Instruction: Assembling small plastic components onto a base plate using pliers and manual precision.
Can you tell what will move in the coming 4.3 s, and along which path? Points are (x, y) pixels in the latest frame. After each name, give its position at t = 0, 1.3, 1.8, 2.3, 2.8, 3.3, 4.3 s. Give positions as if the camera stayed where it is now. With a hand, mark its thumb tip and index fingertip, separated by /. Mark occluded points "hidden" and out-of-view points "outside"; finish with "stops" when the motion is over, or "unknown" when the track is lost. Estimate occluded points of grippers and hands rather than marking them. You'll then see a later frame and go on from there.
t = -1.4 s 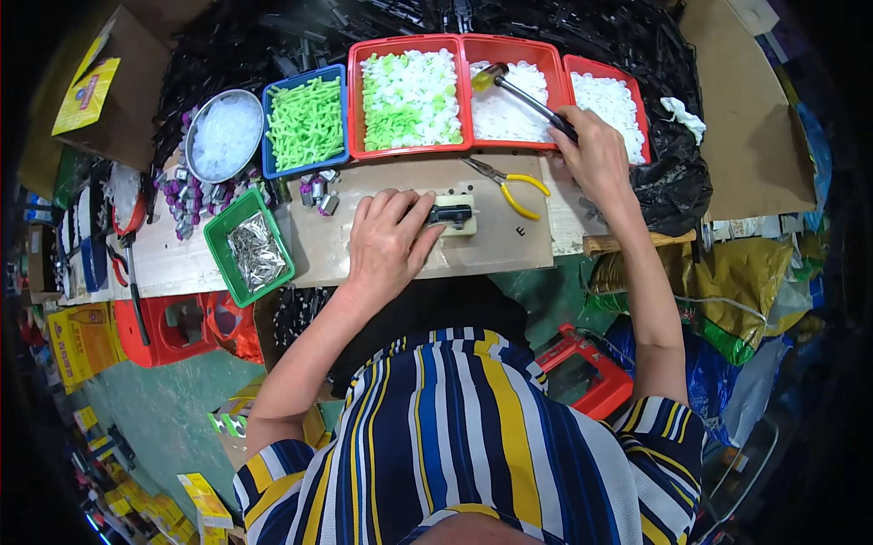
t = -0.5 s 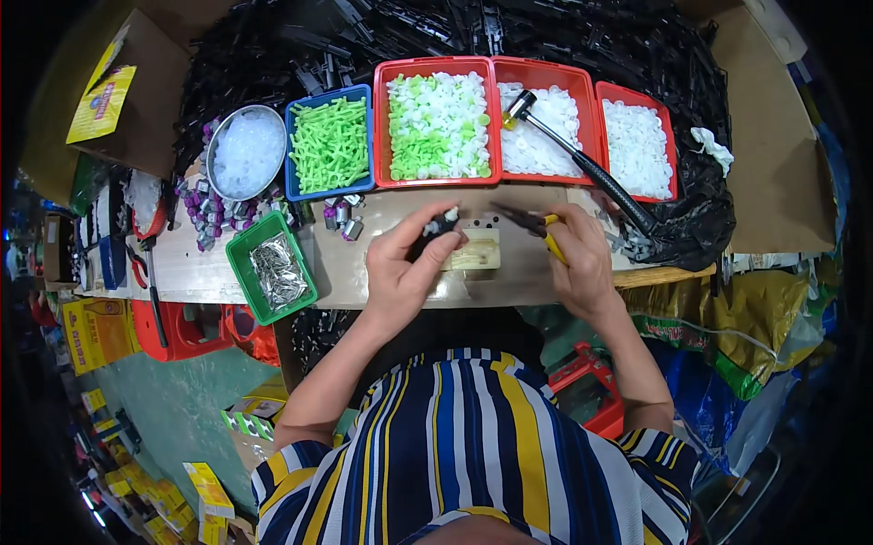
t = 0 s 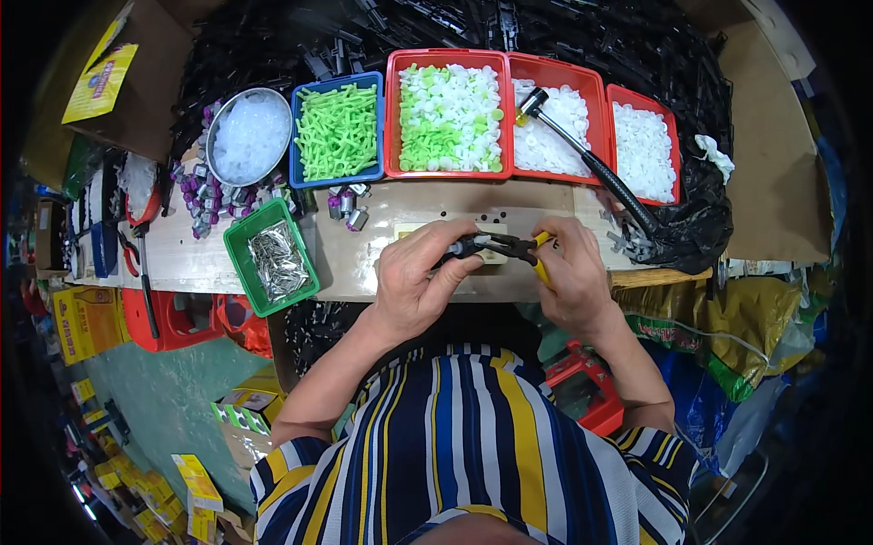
yellow-handled pliers: (529, 249) (521, 276) (497, 286) (522, 211) stops
black plastic gearbox assembly: (460, 249) (452, 278) (385, 337) hidden hidden hidden hidden
left hand: (478, 259)/(470, 226) (468, 285)/(469, 271) (397, 351)/(394, 350) (373, 269)/(384, 237) (305, 31)/(320, 18) (300, 37)/(308, 28) (361, 133)/(381, 111)
right hand: (544, 272)/(530, 248) (542, 288)/(541, 282) (514, 290)/(510, 282) (545, 236)/(540, 211) (553, 260)/(555, 234) (548, 242)/(544, 223) (502, 212)/(496, 168)

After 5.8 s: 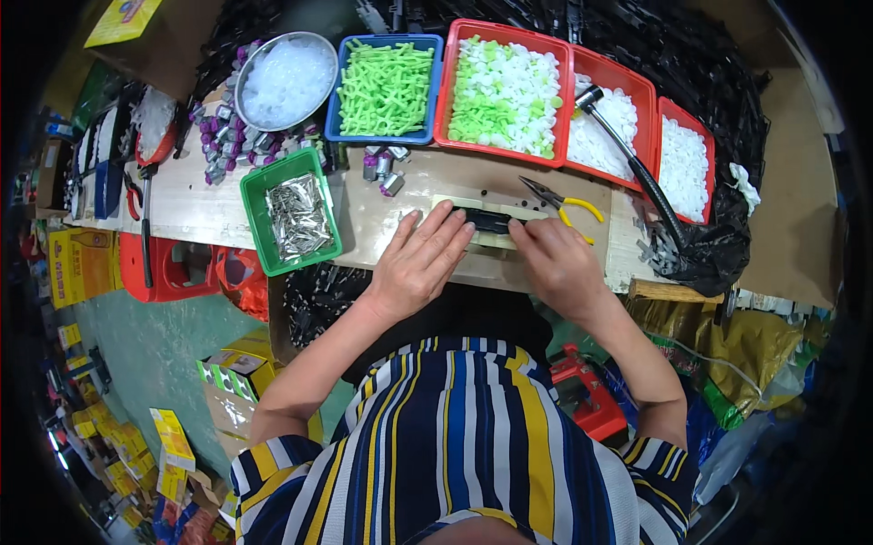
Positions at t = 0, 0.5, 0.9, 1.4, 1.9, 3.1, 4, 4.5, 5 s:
small silver motor with purple cap: hidden hidden (433, 191) (451, 216) stops
small green plastic gear: hidden hidden hidden hidden hidden (488, 127) (422, 218) (423, 217) (431, 221)
left hand: (455, 255)/(468, 227) (431, 274)/(440, 253) (421, 258)/(420, 239) (429, 254)/(430, 236) (450, 242)/(451, 216) (305, 212)/(299, 208) (422, 237)/(418, 229) (414, 236)/(408, 230) (422, 226)/(409, 225)
right hand: (528, 253)/(516, 225) (414, 197)/(397, 185) (440, 203)/(439, 183) (463, 225)/(462, 205) (463, 224)/(464, 203) (492, 123)/(492, 127) (431, 221)/(430, 215) (435, 222)/(434, 213) (439, 226)/(444, 211)

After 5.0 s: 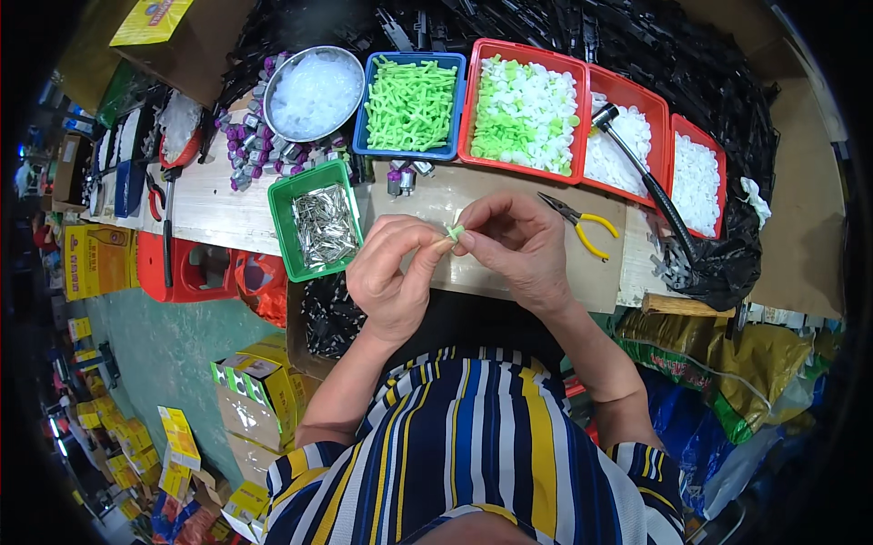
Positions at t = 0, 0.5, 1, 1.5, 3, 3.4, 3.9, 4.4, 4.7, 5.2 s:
small green plastic gear: (454, 233) (459, 251) (473, 243) (479, 233) (493, 234) stops
thin metal axle pin: (449, 230) (457, 250) (469, 240) (479, 235) (496, 236) hidden hidden hidden hidden hidden
small white plastic gear: hidden hidden hidden hidden hidden hidden hidden hidden (597, 143) (516, 189)
left hand: (445, 238)/(433, 237) (443, 236)/(457, 240) (459, 226)/(468, 221) (482, 248)/(478, 220) (490, 268)/(498, 241) (492, 268)/(495, 240) (484, 270)/(489, 240) (328, 218)/(324, 203) (329, 217)/(324, 211) (349, 214)/(349, 212)
right hand: (462, 238)/(466, 224) (473, 250)/(462, 238) (482, 239)/(480, 227) (490, 235)/(491, 225) (506, 237)/(508, 228) (507, 235)/(508, 227) (583, 186)/(583, 180) (597, 154)/(595, 147) (603, 156)/(604, 151) (524, 194)/(525, 187)

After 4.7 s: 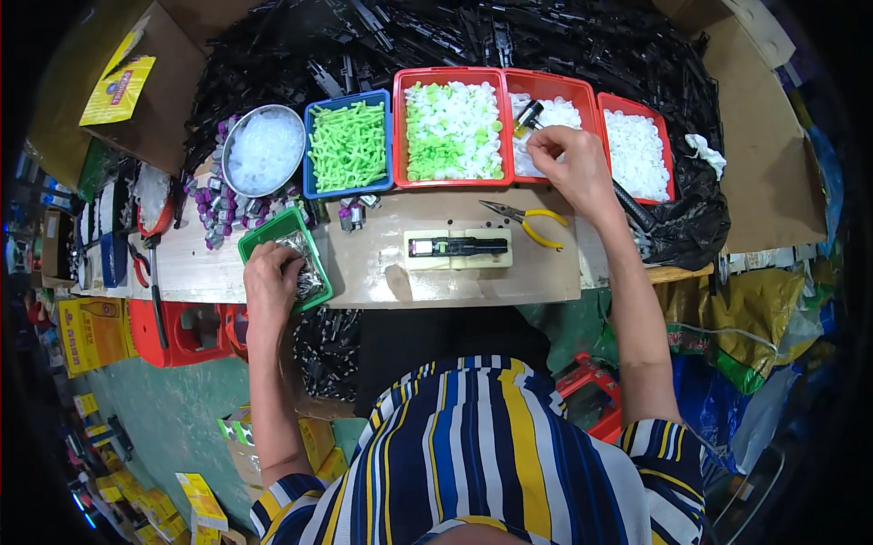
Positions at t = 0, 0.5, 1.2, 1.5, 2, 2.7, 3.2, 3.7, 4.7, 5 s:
small white plastic gear: (527, 140) (448, 201) (418, 244) (411, 246) (417, 249) (446, 273) (452, 260) (453, 251) stops
thin metal axle pin: hidden (308, 284) (414, 250) (410, 248) (424, 259) (444, 275) (453, 262) (456, 253) hidden hidden
left hand: (297, 260)/(292, 255) (310, 253)/(310, 252) (409, 256)/(399, 244) (404, 253)/(390, 243) (408, 254)/(390, 251) (433, 265)/(413, 254) (440, 264)/(435, 229) (448, 278)/(444, 257) stops
right hand: (535, 151)/(535, 146) (459, 204)/(460, 198) (435, 245)/(438, 238) (431, 249)/(433, 244) (433, 259)/(432, 249) (456, 269)/(450, 264) (466, 264)/(464, 254) (472, 253)/(468, 245) (471, 255)/(462, 241) (464, 256)/(455, 244)

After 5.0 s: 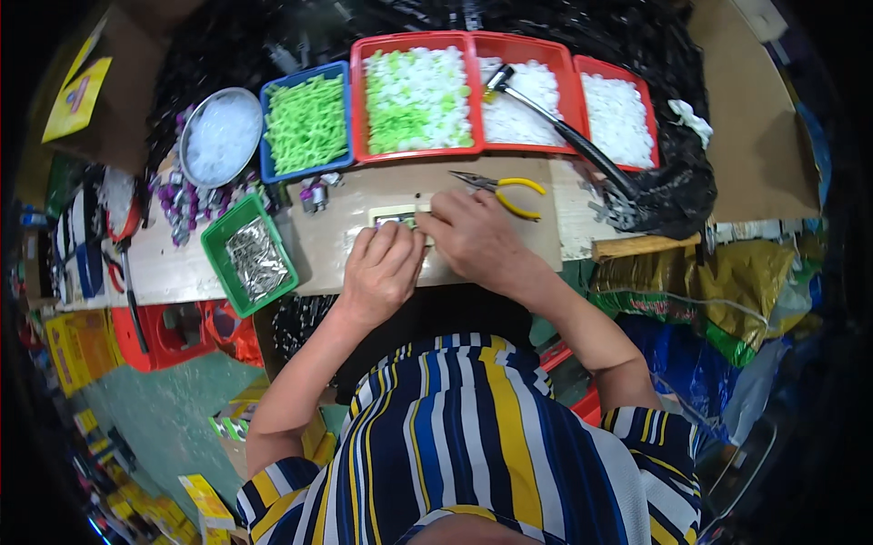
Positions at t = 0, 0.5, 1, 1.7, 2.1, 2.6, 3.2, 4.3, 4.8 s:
small white plastic gear: hidden hidden hidden (566, 116) (467, 173) (418, 218) (412, 223) (408, 238) (415, 237)
left hand: (419, 252)/(421, 231) (416, 255)/(418, 230) (258, 249)/(248, 236) (260, 243)/(255, 240) (289, 231)/(287, 231) (423, 240)/(423, 240) (416, 240)/(417, 238) (416, 251)/(407, 220) (422, 253)/(413, 223)
right hand: (438, 232)/(427, 219) (615, 139)/(612, 131) (597, 105)/(599, 97) (565, 125)/(561, 108) (472, 178)/(461, 162) (431, 220)/(416, 204) (428, 227)/(412, 210) (422, 235)/(415, 224) (429, 245)/(430, 234)

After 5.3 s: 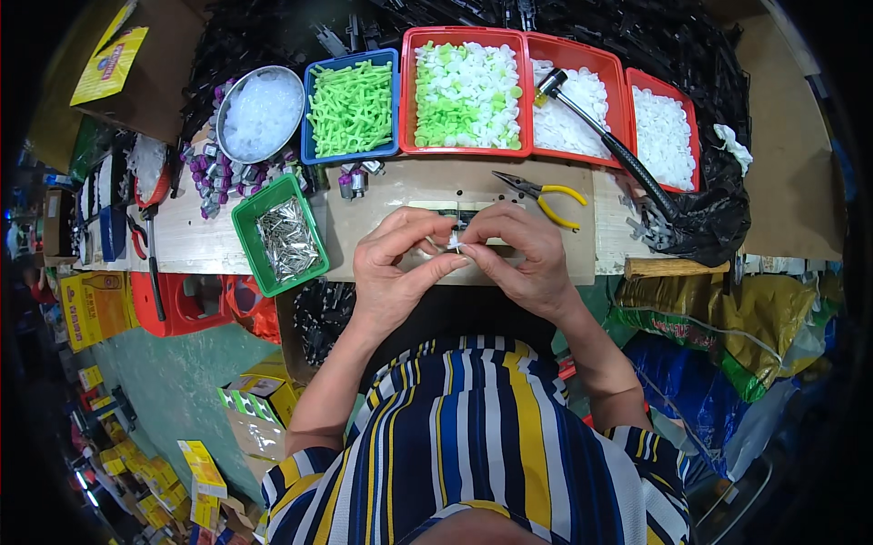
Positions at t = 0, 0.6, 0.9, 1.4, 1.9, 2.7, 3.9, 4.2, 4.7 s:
small white plastic gear: (454, 241) (462, 224) (462, 227) (463, 221) stops
green plastic stick: hidden hidden hidden hidden hidden hidden (314, 105) (267, 115) (262, 121)
left hand: (460, 259)/(452, 220) (462, 260)/(463, 235) (463, 261)/(466, 234) (464, 259)/(469, 231) (467, 255)/(470, 233) (435, 217)/(434, 194) (313, 103)/(314, 95) (264, 120)/(267, 104) (255, 125)/(255, 112)
right hand: (468, 250)/(467, 239) (483, 225)/(483, 216) (482, 225)/(481, 216) (489, 219)/(482, 206) (491, 237)/(478, 217) (628, 237)/(628, 223) (607, 221)/(608, 206) (601, 221)/(600, 206) (603, 215)/(601, 198)

